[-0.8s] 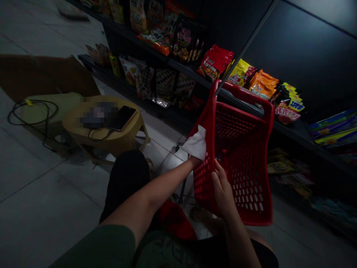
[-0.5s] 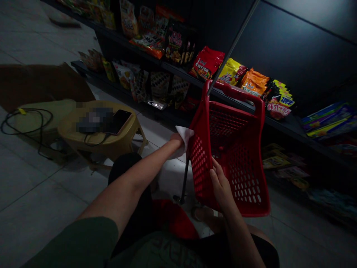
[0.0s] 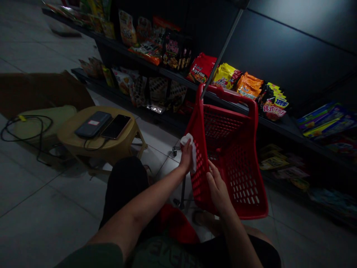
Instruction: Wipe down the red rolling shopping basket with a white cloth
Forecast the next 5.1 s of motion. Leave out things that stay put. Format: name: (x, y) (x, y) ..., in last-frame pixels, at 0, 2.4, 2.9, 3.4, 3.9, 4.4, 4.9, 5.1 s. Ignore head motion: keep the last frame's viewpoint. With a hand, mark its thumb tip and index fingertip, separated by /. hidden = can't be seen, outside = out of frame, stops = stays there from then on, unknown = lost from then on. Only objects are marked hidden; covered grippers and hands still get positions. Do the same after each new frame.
red rolling shopping basket: (226, 151) (240, 152) (241, 155) (231, 153) (229, 150) (228, 148) stops
white cloth: (190, 149) hidden (198, 166) (197, 177) (196, 175) (190, 162) (181, 171) (186, 186)
right hand: (209, 173)/(207, 161) (213, 169)/(213, 158) (214, 168)/(214, 156) (241, 192)/(235, 187) (229, 185)/(225, 185) (221, 180)/(218, 184) (220, 179)/(217, 182) (220, 179)/(216, 181)

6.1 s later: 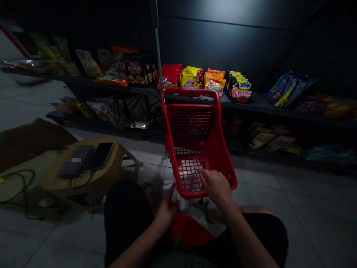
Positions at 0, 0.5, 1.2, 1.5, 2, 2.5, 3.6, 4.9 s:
red rolling shopping basket: (195, 143) (195, 144) (195, 144) (192, 141) (188, 143) (188, 142) (180, 144) (189, 145)
white cloth: (175, 194) (178, 160) (182, 210) (177, 210) (198, 196) (205, 185) (200, 168) (205, 167)
left hand: (179, 196)/(175, 183) (179, 174)/(174, 156) (170, 175)/(170, 156) (181, 183)/(183, 162) (194, 183)/(195, 184) (190, 174)/(195, 172) (201, 195)/(191, 193) (160, 172)/(170, 159)
right hand: (202, 174)/(198, 172) (189, 187)/(185, 170) (200, 206)/(192, 205) (193, 202)/(187, 199) (214, 177)/(210, 172) (221, 174)/(215, 162) (208, 169)/(204, 162) (216, 169)/(211, 162)

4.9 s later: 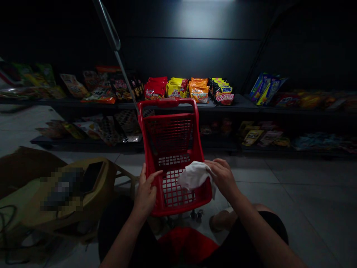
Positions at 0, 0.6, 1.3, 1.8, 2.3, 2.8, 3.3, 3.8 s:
red rolling shopping basket: (174, 157) (179, 158) (178, 161) (180, 165) (195, 154) (208, 150) (206, 148) (200, 145)
white cloth: (196, 176) (196, 182) (195, 175) (197, 176) (193, 182) (190, 186) (197, 173) (210, 161)
left hand: (152, 187)/(161, 173) (151, 179)/(161, 168) (147, 179)/(156, 173) (148, 181)/(156, 178) (158, 161)/(166, 151) (169, 155)/(174, 149) (181, 162)/(179, 149) (181, 160)/(183, 153)
right hand: (207, 176)/(201, 170) (204, 178)/(199, 175) (202, 171)/(200, 171) (205, 173)/(203, 173) (206, 181)/(202, 177) (202, 191)/(196, 182) (210, 176)/(203, 168) (219, 161)/(214, 153)

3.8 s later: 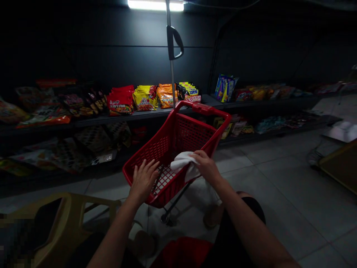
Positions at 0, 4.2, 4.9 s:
white cloth: (185, 164) (167, 190) (170, 194)
left hand: (156, 171)/(159, 163) (148, 173)/(150, 167) (149, 172)/(152, 168)
right hand: (193, 162)/(188, 155) (165, 184)/(166, 181) (173, 187)/(170, 185)

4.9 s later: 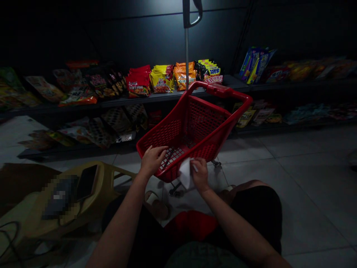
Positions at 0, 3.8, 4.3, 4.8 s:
white cloth: (186, 173) (166, 184) (166, 189) (167, 196)
right hand: (188, 167)/(185, 164) (168, 180)/(166, 180) unknown

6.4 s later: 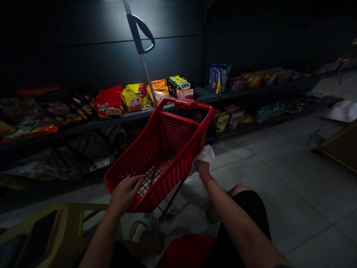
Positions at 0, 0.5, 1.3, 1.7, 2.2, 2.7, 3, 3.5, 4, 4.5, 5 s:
red rolling shopping basket: (161, 153) (160, 153) (159, 154) (159, 153) (156, 158) (156, 158) (156, 158) (152, 157) (151, 156) (154, 154) (154, 154)
white cloth: (193, 156) (182, 158) (196, 145) (194, 157) (188, 177) (185, 182) (179, 184) (175, 163) (175, 167) (162, 180) (157, 182)
left hand: (142, 180)/(145, 177) (143, 180)/(146, 176) (141, 180)/(144, 177) (140, 180)/(143, 177) (160, 174)/(162, 166) (182, 178)/(181, 166) (175, 181)/(176, 172) (140, 181)/(142, 178) (142, 179)/(145, 183) (127, 184)/(129, 190) (130, 185)/(132, 188)

